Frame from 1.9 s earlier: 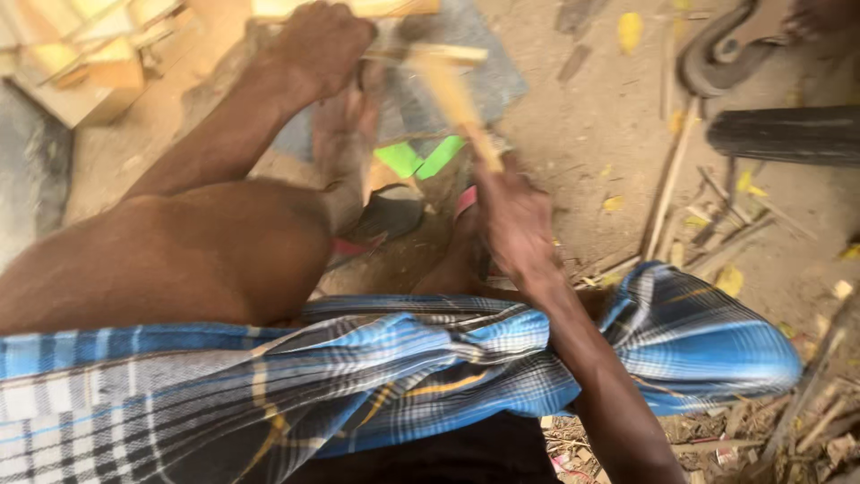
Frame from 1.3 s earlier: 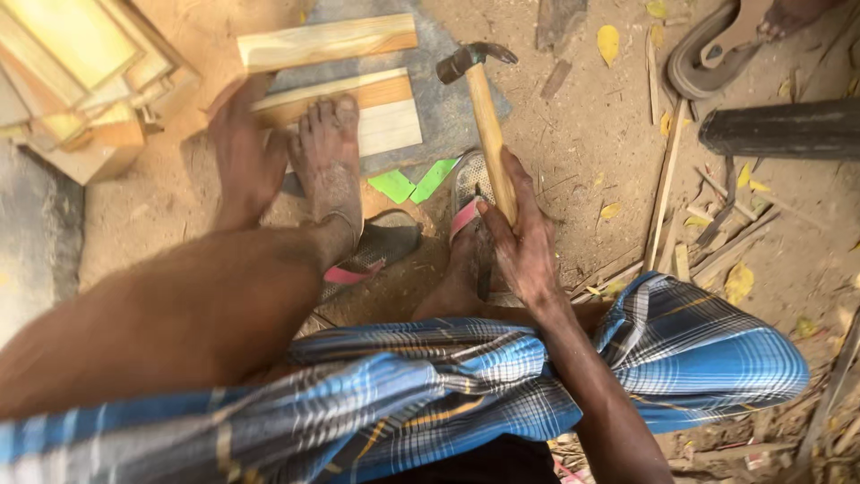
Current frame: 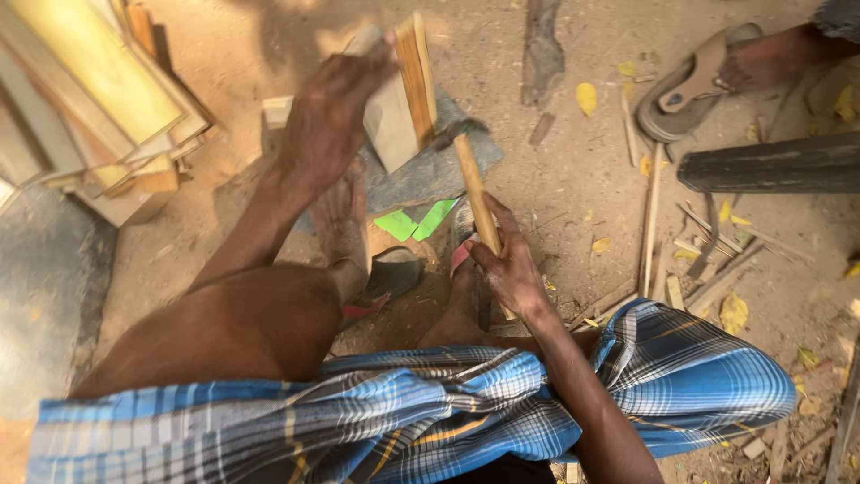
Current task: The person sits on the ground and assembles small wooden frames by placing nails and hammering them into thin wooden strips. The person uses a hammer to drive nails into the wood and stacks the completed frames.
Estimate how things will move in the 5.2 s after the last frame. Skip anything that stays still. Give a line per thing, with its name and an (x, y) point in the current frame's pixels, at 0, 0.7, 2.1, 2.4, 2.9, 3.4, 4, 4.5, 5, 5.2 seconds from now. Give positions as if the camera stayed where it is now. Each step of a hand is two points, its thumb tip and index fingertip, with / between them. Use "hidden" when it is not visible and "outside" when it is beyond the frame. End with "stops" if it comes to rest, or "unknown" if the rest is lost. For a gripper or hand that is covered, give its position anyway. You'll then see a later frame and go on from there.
claw hammer with wooden handle: (472, 180) (562, 95) (467, 209) (473, 201) (446, 215) (446, 243) stops
white and orange wooden panel: (395, 97) (449, 118) (355, 190) stops
narrow wooden strip: (278, 112) (278, 112) (278, 112) (278, 112) (278, 112) (278, 112) (226, 108) (280, 120) (283, 105) (286, 100)
left hand: (346, 97)/(388, 64) (398, 158)/(431, 139) (288, 194)/(284, 172) (290, 215)/(283, 202) (236, 270)/(235, 252) outside outside (332, 217)/(304, 199) (278, 157)/(279, 155) (309, 144)/(312, 142)
right hand: (471, 243)/(486, 193) (552, 210)/(573, 161) (472, 241)/(484, 201) (473, 248)/(481, 208) (451, 259)/(462, 226) (351, 141)/(356, 116) (346, 128)/(331, 101) (394, 114)/(368, 115) (412, 135)/(375, 125) (401, 137)/(385, 115)

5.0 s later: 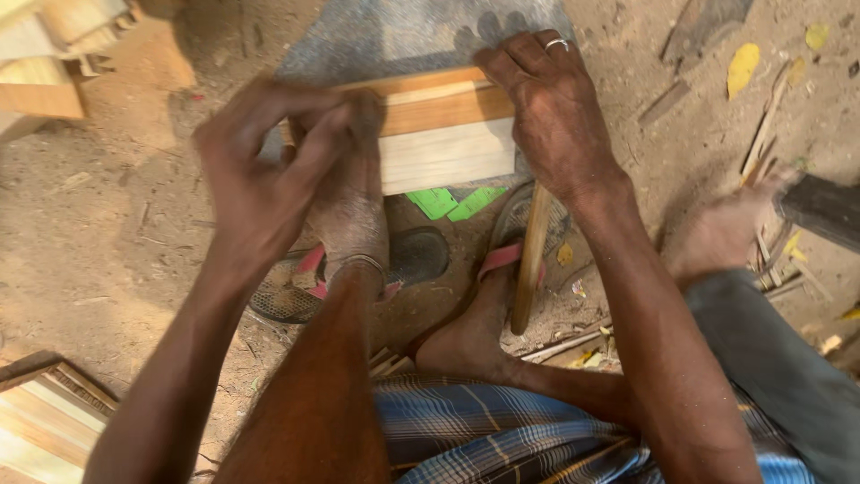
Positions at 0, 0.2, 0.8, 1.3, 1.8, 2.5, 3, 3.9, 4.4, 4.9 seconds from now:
claw hammer with wooden handle: (533, 245) (533, 245) (556, 215) (515, 142) (455, 133) (476, 147) (552, 192) (463, 140) (460, 168) (453, 109)
narrow wooden strip: (410, 82) (426, 65) (435, 64) (413, 66) (397, 69) (401, 70) (407, 66) (402, 63) (406, 51) (410, 50)
left hand: (337, 108)/(340, 104) (380, 75)/(388, 76) (381, 88)/(367, 63) (381, 88)/(373, 79) (380, 85)/(376, 79) (383, 80)/(374, 80) (402, 87)/(370, 73) (401, 94)/(374, 44) (406, 87)/(376, 68) (404, 82)/(384, 69)
right hand: (536, 91)/(486, 57) (526, 101)/(523, 65) (546, 238)/(551, 206) (504, 224)/(526, 180) (486, 216)/(474, 175) (477, 223)/(476, 191) (484, 245)/(509, 236) (461, 209)/(475, 179) (452, 225)/(465, 190) (470, 198)/(468, 154)

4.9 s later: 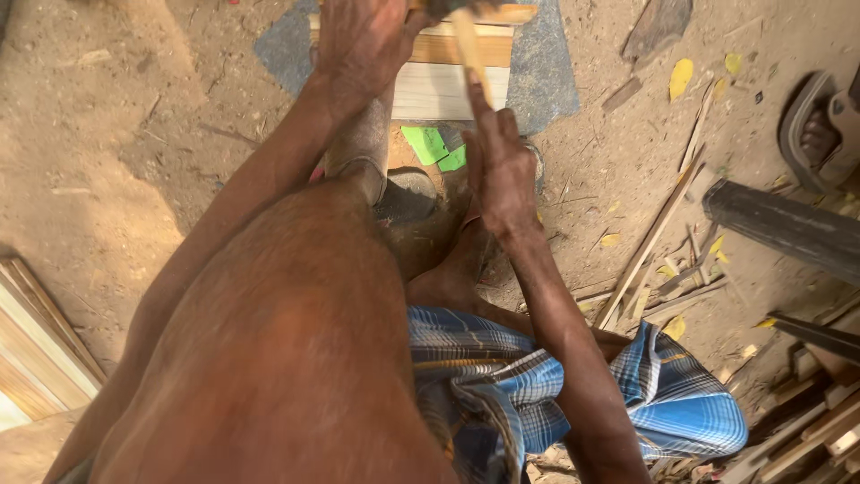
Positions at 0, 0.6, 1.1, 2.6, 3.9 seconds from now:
claw hammer with wooden handle: (469, 56) (491, 33) (493, 25) (553, 108) (616, 89)
white and orange wooden panel: (423, 74) (423, 74) (423, 74) (423, 74) outside
narrow wooden strip: (427, 16) outside outside outside (480, 38)
left hand: (432, 18)/(416, 5) (403, 17)/outside (408, 20)/outside outside (413, 37)/outside
right hand: (475, 144)/(479, 100) (471, 111)/(497, 51) (468, 102)/(502, 33) (530, 158)/(572, 118) (547, 45)/(578, 12)

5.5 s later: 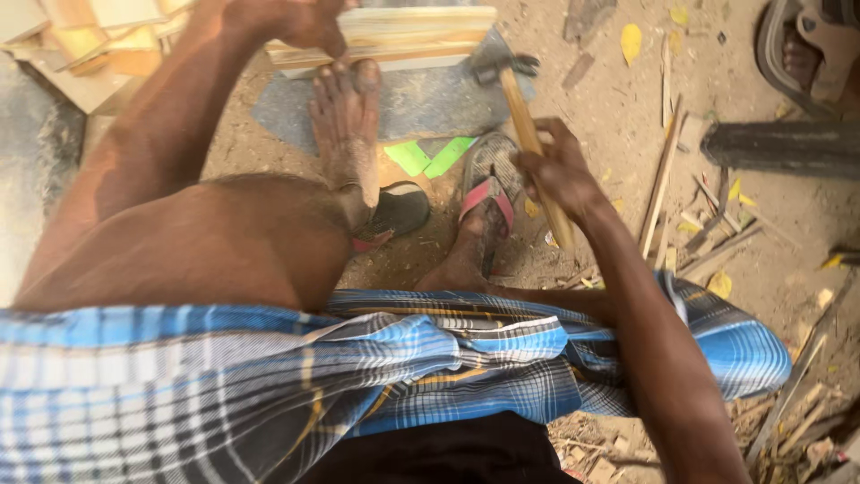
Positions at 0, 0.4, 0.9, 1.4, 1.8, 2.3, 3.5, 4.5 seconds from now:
claw hammer with wooden handle: (527, 134) (548, 78) (549, 71) (439, 67) (525, 67) (450, 76) (463, 149) (397, 48)
white and orange wooden panel: hidden (402, 24) (415, 26) (403, 32) (417, 36) (407, 39) outside (313, 25)
narrow wooden strip: hidden (402, 54) (416, 50) (399, 58) (415, 62) (405, 64) (258, 50) (261, 55)
right hand: (515, 163)/(528, 132) (514, 169)/(532, 114) (514, 138)/(507, 103) (476, 156)/(460, 111) (495, 159)/(505, 107) (476, 172)/(473, 120) (464, 234)/(487, 174) (433, 188)/(423, 133)

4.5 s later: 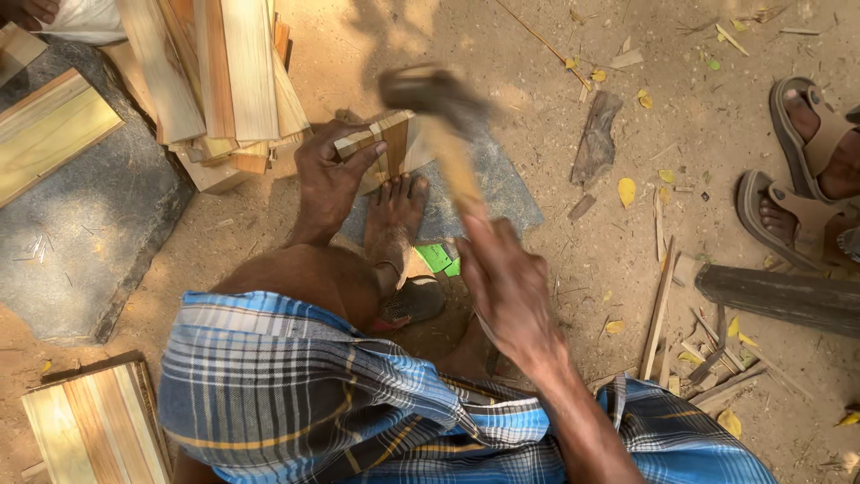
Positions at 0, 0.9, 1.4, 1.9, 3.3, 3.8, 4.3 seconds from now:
claw hammer with wooden handle: (450, 155) (487, 220) (460, 222) (473, 226) (474, 252) (466, 254) (515, 182)
white and orange wooden panel: (395, 141) (391, 110) (402, 94) (415, 104) (448, 111) (435, 132) (446, 101)
narrow wooden strip: (360, 155) (344, 134) hidden hidden hidden hidden hidden
left hand: (380, 144)/(374, 129) (365, 129)/(357, 109) (390, 113)/(381, 122) (394, 123)/(388, 101) (437, 103)/(440, 80) (424, 131)/(420, 97) (434, 92)/(434, 82)
right hand: (462, 245)/(459, 205) (478, 265)/(492, 220) (470, 284)/(479, 244) (481, 289)/(485, 275) (465, 286)/(478, 246) (468, 301)/(478, 270) (508, 264)/(526, 213)

